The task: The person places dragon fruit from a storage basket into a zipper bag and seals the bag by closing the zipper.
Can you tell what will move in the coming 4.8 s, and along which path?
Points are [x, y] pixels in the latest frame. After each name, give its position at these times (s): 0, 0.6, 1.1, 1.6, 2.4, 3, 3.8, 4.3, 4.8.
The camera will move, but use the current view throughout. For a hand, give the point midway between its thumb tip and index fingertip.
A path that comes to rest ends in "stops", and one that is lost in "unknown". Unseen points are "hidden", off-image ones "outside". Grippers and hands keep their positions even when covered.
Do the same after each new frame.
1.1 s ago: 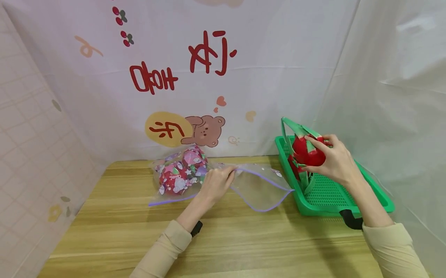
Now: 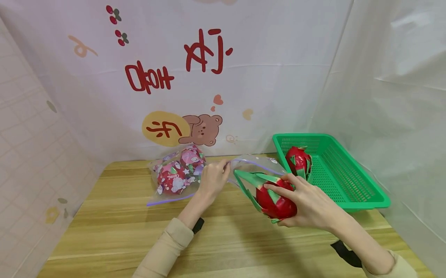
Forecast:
red dragon fruit: [276, 198] [278, 190] [275, 185] [271, 181] [266, 187] [265, 191] [257, 193] [256, 192] [253, 193]
clear patterned zipper bag: [249, 168] [244, 167] [244, 165] [242, 163] [242, 165] [243, 165] [241, 171] stops
left hand: [230, 164] [238, 175] [240, 181] [243, 184] [238, 168] [238, 168] [242, 182] stops
right hand: [273, 207] [274, 196] [272, 185] [273, 177] [265, 192] [262, 197] [255, 198] [255, 193] [256, 202]

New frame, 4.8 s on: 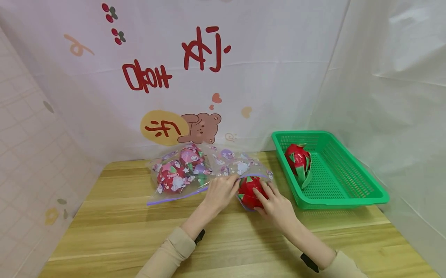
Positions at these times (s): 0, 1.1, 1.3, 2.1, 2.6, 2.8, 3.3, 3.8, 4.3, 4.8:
red dragon fruit: [253, 192] [253, 184] [253, 182] [255, 178] [254, 177] [255, 176] [256, 173] [255, 170] [253, 168] [252, 166]
left hand: [239, 182] [242, 176] [242, 173] [247, 169] [246, 170] [246, 170] [248, 170] [247, 171] [246, 170] [245, 163]
right hand: [256, 200] [256, 190] [253, 191] [256, 185] [256, 185] [256, 184] [256, 181] [254, 178] [252, 175] [256, 178]

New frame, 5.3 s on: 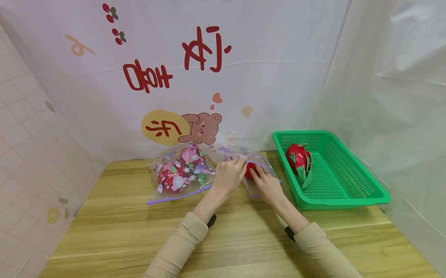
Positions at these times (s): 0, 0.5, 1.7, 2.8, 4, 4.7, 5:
red dragon fruit: [298, 158] [298, 158] [298, 158] [297, 155] [297, 149] [288, 137] [281, 142]
left hand: [247, 164] [246, 165] [237, 178] [237, 179] [236, 177] [235, 174] [234, 173]
right hand: [255, 176] [253, 173] [271, 167] [300, 156] [302, 151] [295, 141] [287, 146]

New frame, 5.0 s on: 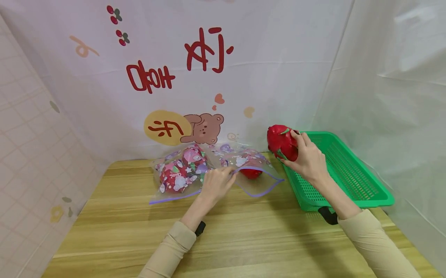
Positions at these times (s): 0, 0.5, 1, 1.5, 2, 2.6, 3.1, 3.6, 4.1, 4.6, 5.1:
red dragon fruit: [282, 143] [273, 159] [264, 172] [257, 189] [253, 196] [257, 185] [255, 180] [248, 181] [244, 181] [243, 179] [241, 178]
right hand: [289, 147] [279, 166] [270, 181] [261, 197] [258, 202] [260, 189] [259, 183] [252, 185] [246, 185] stops

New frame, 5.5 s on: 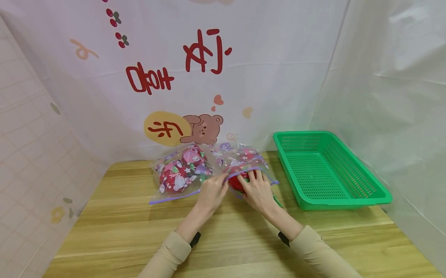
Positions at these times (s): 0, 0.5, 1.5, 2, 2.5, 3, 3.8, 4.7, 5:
red dragon fruit: [240, 178] [238, 183] [232, 176] [231, 176] [229, 173] [229, 172] [228, 170] stops
left hand: [228, 179] [223, 187] [224, 187] [219, 192] [223, 194] [222, 189] stops
right hand: [242, 186] [238, 189] [233, 189] [236, 194] [228, 189] [231, 190] [232, 189] [231, 185] [232, 180]

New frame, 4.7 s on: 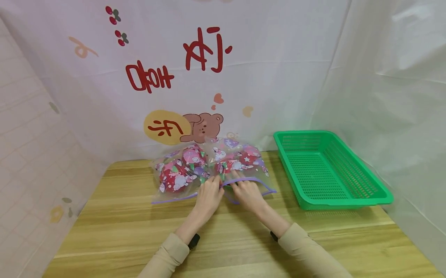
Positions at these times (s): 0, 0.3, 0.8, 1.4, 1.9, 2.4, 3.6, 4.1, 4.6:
left hand: [222, 188] [221, 189] [221, 189] [220, 185] [220, 183] [213, 183] [222, 185] [218, 184] [215, 186]
right hand: [231, 185] [232, 180] [230, 175] [227, 176] [235, 184] [236, 180] [236, 185] [230, 179] [229, 180]

